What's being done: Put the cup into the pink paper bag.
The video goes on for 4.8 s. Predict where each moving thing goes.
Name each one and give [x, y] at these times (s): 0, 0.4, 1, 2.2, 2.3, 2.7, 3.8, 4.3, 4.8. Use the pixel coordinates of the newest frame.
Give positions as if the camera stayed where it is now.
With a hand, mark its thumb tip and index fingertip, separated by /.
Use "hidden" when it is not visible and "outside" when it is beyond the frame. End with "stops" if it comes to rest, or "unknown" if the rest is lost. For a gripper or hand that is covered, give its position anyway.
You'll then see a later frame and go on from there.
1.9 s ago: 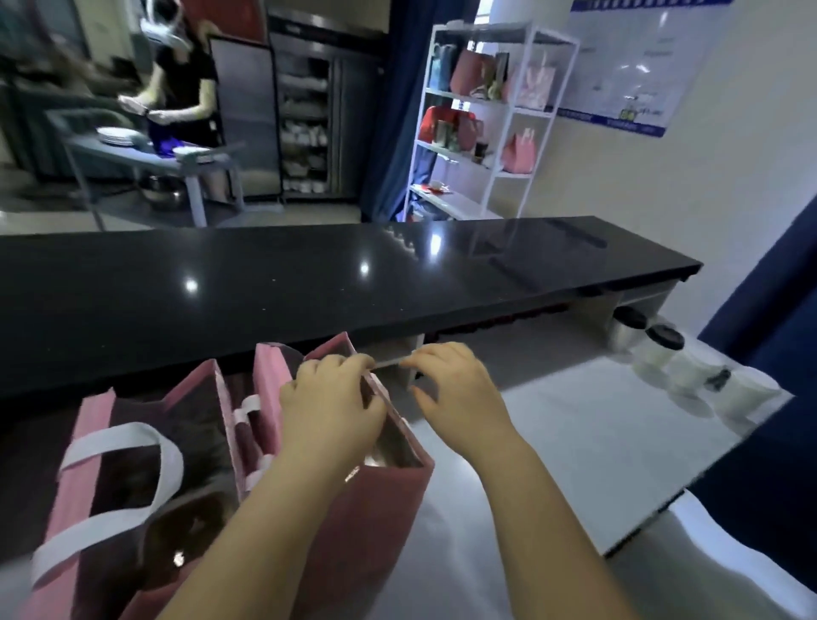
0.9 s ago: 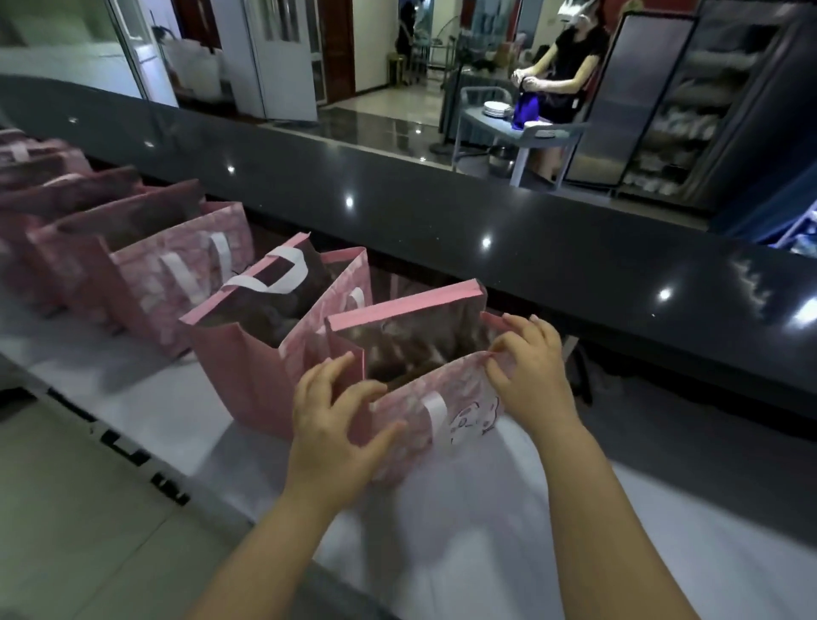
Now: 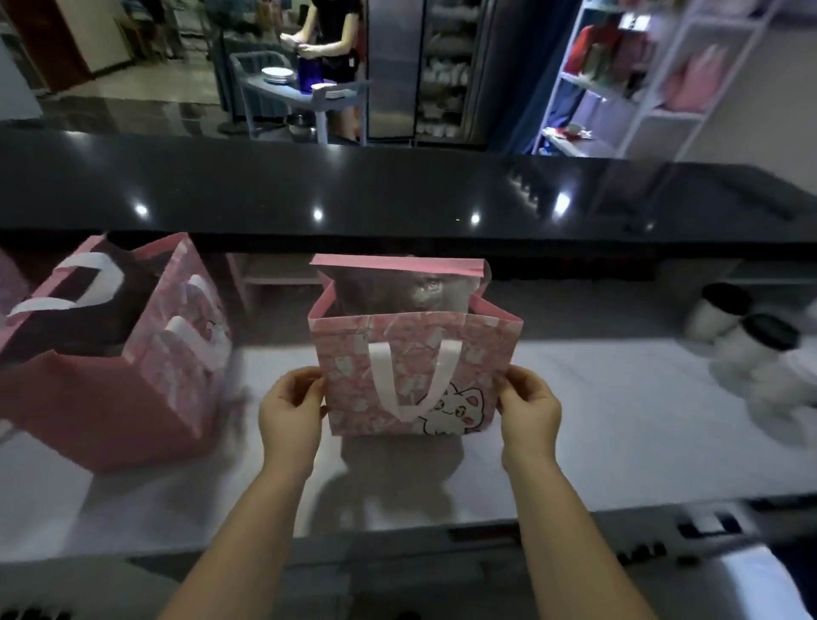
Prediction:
pink paper bag with cat print: [411, 358] [603, 386] [719, 366] [713, 365] [713, 365] [713, 365] [713, 365] [726, 362] [728, 348]
paper cup with white lid: [792, 381] [792, 381] [792, 381] [792, 381] [792, 381] outside [750, 306] [712, 363] [651, 363]
left hand: [320, 381]/[325, 374] [505, 377]/[512, 373] [649, 388]/[662, 382] outside outside outside [725, 323]/[723, 303] [747, 386]/[754, 284] [746, 386]/[743, 286]
right hand: [497, 372]/[497, 368] [702, 432]/[714, 423] [806, 386]/outside outside outside outside [783, 320]/[778, 262] [733, 367]/[707, 316] [663, 374]/[651, 322]

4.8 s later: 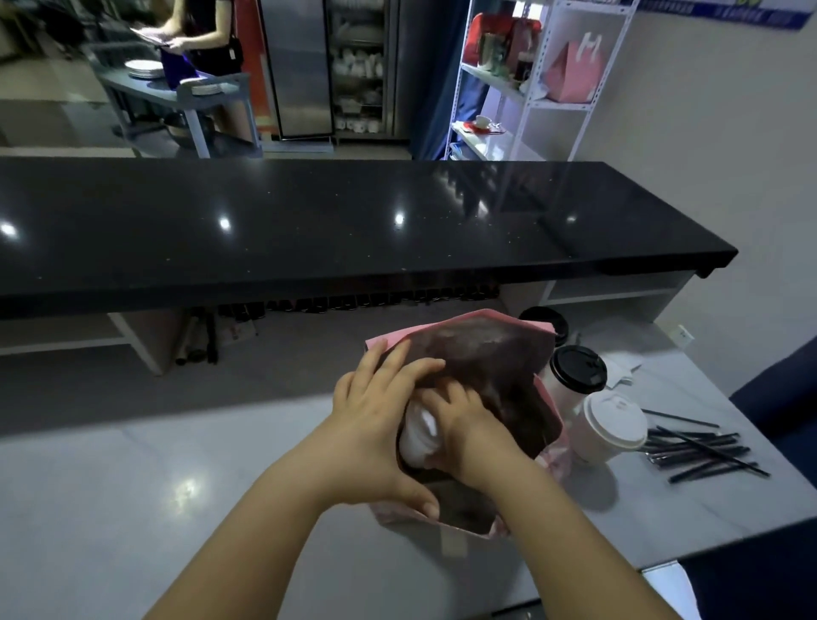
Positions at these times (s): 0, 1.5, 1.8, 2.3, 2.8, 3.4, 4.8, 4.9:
pink paper bag with cat print: [472, 428] [474, 432] [474, 432] [474, 432] [474, 432] [465, 447] stops
paper cup with white lid: [423, 435] [445, 426] stops
paper cup with white lid: [606, 427] [606, 427] [624, 426] [607, 425] [663, 326] [506, 390] [479, 450] [479, 451]
left hand: [439, 512]/[447, 361] [603, 348]/[592, 321] [642, 368]/[630, 339] [624, 392]/[614, 361] [524, 380]/[529, 363] [474, 435]/[462, 319] [492, 498]/[462, 341] [496, 487]/[471, 341]
right hand: [419, 456]/[413, 385] [616, 388]/[615, 350] [628, 418]/[620, 372] [618, 451]/[607, 395] [664, 353]/[666, 272] [491, 421]/[485, 344] [456, 467]/[474, 396] [459, 470]/[475, 398]

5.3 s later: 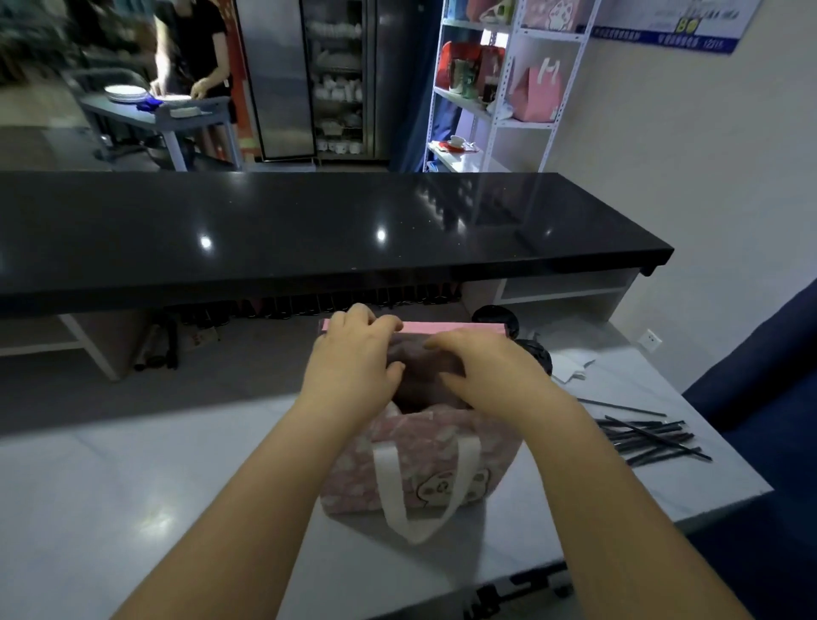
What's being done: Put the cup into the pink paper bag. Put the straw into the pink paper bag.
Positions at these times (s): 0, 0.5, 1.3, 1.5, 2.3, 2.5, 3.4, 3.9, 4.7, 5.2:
pink paper bag with cat print: [419, 441] [419, 441] [419, 441] [419, 441] [419, 441] [419, 441] [419, 441] [419, 441] [409, 422] [406, 425]
black wrapped straw: [622, 408] [622, 408] [622, 408] [622, 408] [612, 406] [616, 409] [622, 352] [487, 359] [415, 345] hidden
left hand: [402, 356]/[399, 315] [644, 426]/[632, 394] [618, 452]/[612, 434] [601, 414]/[599, 399] [588, 390]/[580, 376] [593, 391]/[585, 378] [585, 379]/[569, 348] [405, 460]/[386, 414] [410, 388]/[372, 307] [382, 356]/[372, 314]
right hand: [443, 373]/[421, 339] [670, 448]/[656, 417] [661, 455]/[646, 435] [633, 430]/[630, 416] [605, 406]/[598, 396] [612, 407]/[612, 406] [633, 355]/[622, 355] [508, 372]/[498, 365] [431, 350]/[418, 346] [416, 363]/[400, 347]

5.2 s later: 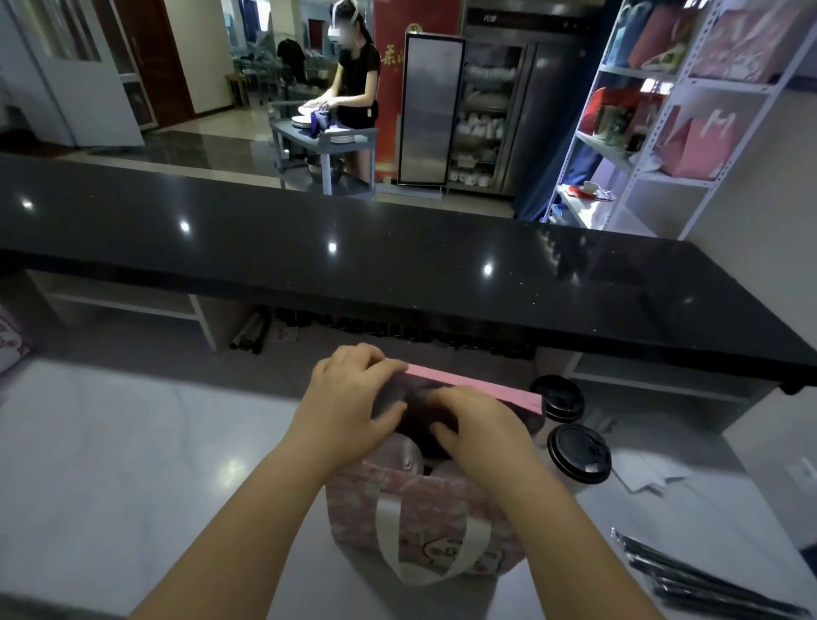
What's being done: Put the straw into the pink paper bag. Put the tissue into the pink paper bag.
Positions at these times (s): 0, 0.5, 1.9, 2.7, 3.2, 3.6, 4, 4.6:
white tissue: [648, 468] [648, 468] [648, 468] [658, 450] [662, 425] [693, 384] [626, 345] [433, 350]
left hand: [399, 403]/[401, 359] [526, 511]/[526, 469] [651, 488]/[642, 458] [653, 458]/[643, 428] [664, 445]/[658, 414] [673, 384]/[666, 355] [572, 360]/[569, 322] [392, 415]/[409, 369]
right hand: [433, 420]/[424, 398] [560, 531]/[549, 497] [685, 481]/[672, 465] [682, 437]/[692, 441] [686, 441]/[681, 434] [722, 402]/[721, 386] [656, 363]/[654, 350] [467, 363]/[461, 344]

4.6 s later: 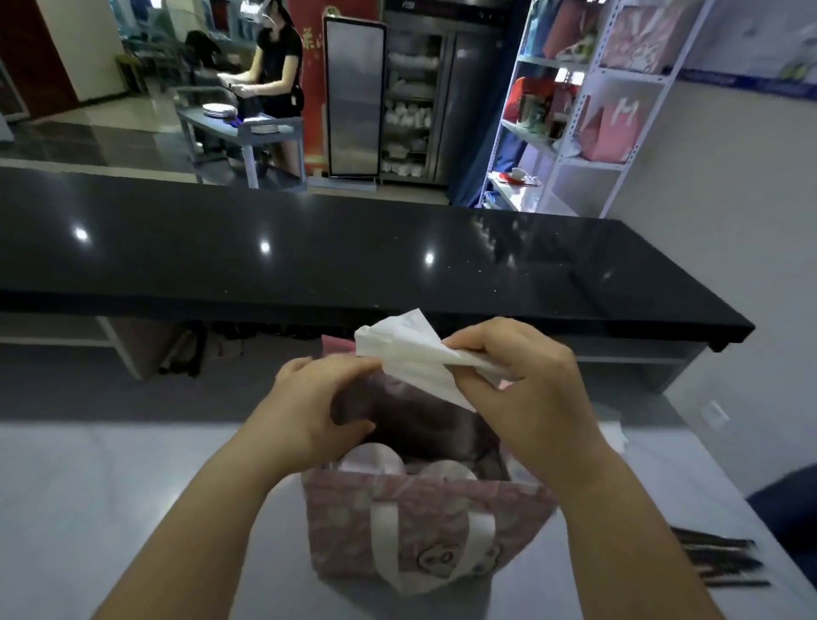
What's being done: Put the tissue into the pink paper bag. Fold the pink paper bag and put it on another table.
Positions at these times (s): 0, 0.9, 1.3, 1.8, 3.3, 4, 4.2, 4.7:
pink paper bag with cat print: [424, 486] [403, 500] [404, 492] [396, 496] [378, 501] [374, 508] stops
white tissue: [421, 357] [396, 463] [396, 463] hidden hidden hidden hidden hidden
left hand: [372, 430]/[386, 377] [359, 444]/[371, 369] [294, 440]/[287, 397] [290, 486]/[297, 471] [286, 432]/[291, 421] [297, 440]/[291, 416] [293, 440]/[287, 419] [299, 441]/[292, 424]
right hand: [456, 365]/[448, 346] [430, 442]/[444, 398] [541, 470]/[540, 443] [486, 504]/[483, 488] [472, 460]/[464, 445] [469, 462]/[483, 444] [469, 461]/[471, 444] [473, 460]/[466, 445]

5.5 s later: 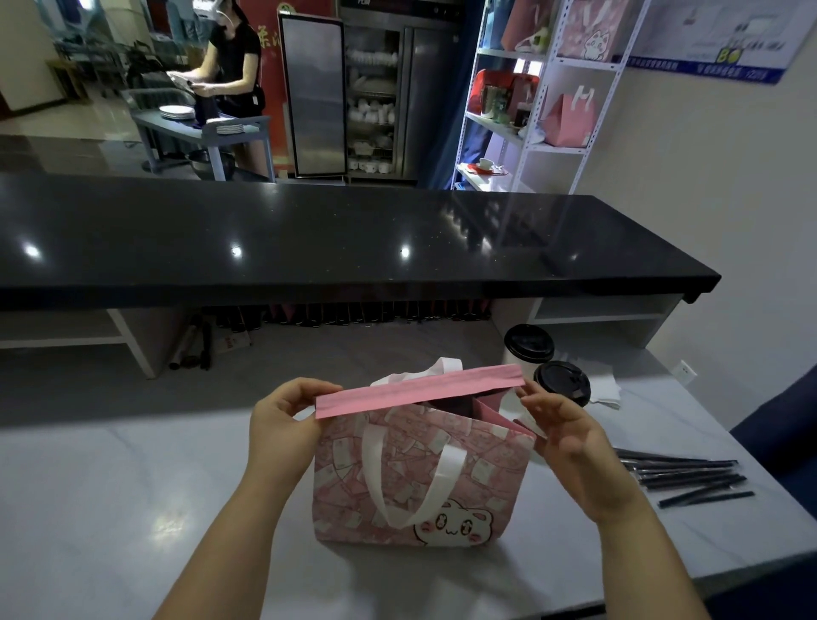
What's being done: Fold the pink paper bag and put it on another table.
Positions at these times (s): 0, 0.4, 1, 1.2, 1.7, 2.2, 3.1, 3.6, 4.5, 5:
pink paper bag with cat print: [419, 460] [415, 460] [417, 460] [415, 463] [414, 461] [419, 465] [416, 466] [400, 451] [389, 440] [392, 430]
left hand: [345, 404]/[343, 389] [340, 400]/[343, 389] [331, 405]/[328, 398] [323, 413]/[329, 408] [335, 409]/[330, 387] [418, 399]/[420, 393] [324, 413]/[353, 394] [310, 386]/[314, 379] [299, 491]/[293, 468] [304, 500]/[302, 487]
right hand: [541, 448]/[516, 411] [503, 408]/[498, 400] [511, 402]/[522, 381] [515, 408]/[504, 398] [501, 408]/[514, 383] [441, 401]/[438, 395] [494, 402]/[481, 402] [501, 386]/[486, 378] [459, 488]/[464, 469] [463, 480]/[465, 475]

